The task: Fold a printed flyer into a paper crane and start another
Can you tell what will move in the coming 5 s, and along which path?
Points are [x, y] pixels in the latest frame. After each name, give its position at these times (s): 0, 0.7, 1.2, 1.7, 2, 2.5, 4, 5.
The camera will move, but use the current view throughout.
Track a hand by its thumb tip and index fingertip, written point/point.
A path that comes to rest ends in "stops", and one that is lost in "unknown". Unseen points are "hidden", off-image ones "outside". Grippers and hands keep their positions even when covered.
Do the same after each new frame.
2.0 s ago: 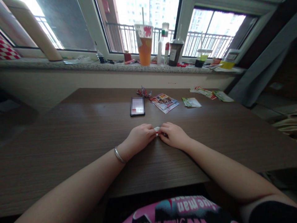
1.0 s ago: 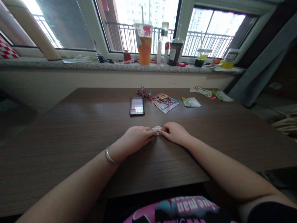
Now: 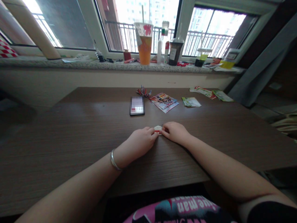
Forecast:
right hand: [161, 131]/[165, 134] [163, 135]/[162, 136] [164, 135]/[164, 136] [166, 134]/[165, 135] [166, 134]/[165, 135] [168, 135]/[166, 136] [166, 135]/[167, 137] [168, 129]/[167, 132]

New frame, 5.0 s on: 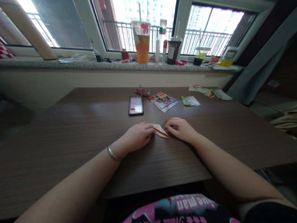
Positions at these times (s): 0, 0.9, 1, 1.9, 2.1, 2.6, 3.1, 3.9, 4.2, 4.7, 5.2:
left hand: [151, 135]/[157, 134] [154, 135]/[157, 136] [154, 135]/[157, 135] [156, 135]/[154, 135] [156, 136]/[154, 136] [155, 134]/[154, 136] [157, 134]/[152, 136] [157, 131]/[152, 135] [157, 132]/[152, 134] [156, 132]/[151, 134] [155, 134]/[154, 133]
right hand: [166, 128]/[166, 131] [164, 134]/[160, 135] [163, 135]/[160, 135] [159, 137]/[160, 135] [158, 136]/[161, 135] [158, 134]/[161, 135] [159, 134]/[162, 135] [159, 132]/[165, 134] [159, 131]/[164, 133] [160, 132]/[164, 133] [161, 132]/[165, 134]

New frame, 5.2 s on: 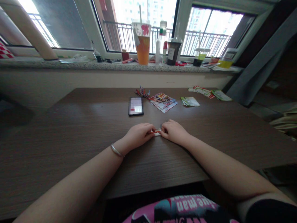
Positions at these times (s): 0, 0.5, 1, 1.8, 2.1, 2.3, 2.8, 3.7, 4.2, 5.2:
right hand: [161, 132]/[165, 134] [164, 133]/[162, 134] [163, 135]/[162, 135] [166, 134]/[167, 136] [167, 135]/[167, 137] [168, 136]/[166, 137] [167, 138]/[165, 138] [161, 136]/[160, 135] [162, 134]/[161, 134] [159, 131]/[159, 131]

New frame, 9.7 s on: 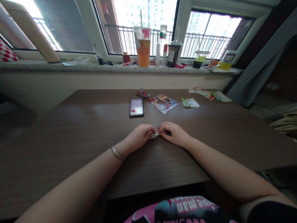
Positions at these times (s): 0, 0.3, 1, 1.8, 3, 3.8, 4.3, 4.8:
left hand: [153, 132]/[155, 135] [157, 136]/[157, 135] [155, 135]/[155, 136] [153, 137]/[156, 138] [155, 141]/[156, 139] stops
right hand: [161, 134]/[159, 135] [162, 133]/[161, 134] [157, 136]/[159, 134] [159, 136]/[160, 138] [160, 137]/[161, 136] stops

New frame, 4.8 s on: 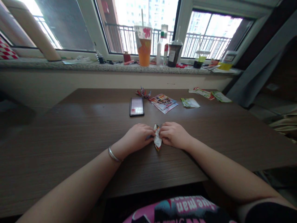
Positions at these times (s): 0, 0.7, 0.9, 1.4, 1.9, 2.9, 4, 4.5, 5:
left hand: [154, 139]/[156, 138] [156, 140]/[155, 139] [156, 137]/[154, 138] [156, 136]/[153, 136] [155, 136]/[153, 136] [156, 135]/[155, 136] [156, 134]/[156, 131] [156, 134]/[156, 134] [156, 135]/[156, 134]
right hand: [161, 138]/[160, 139] [162, 137]/[161, 139] [161, 138]/[160, 138] [161, 136]/[161, 136] [159, 136]/[160, 136] [160, 135]/[160, 135] [158, 133]/[160, 134] [158, 133]/[161, 131] [157, 134]/[159, 132]

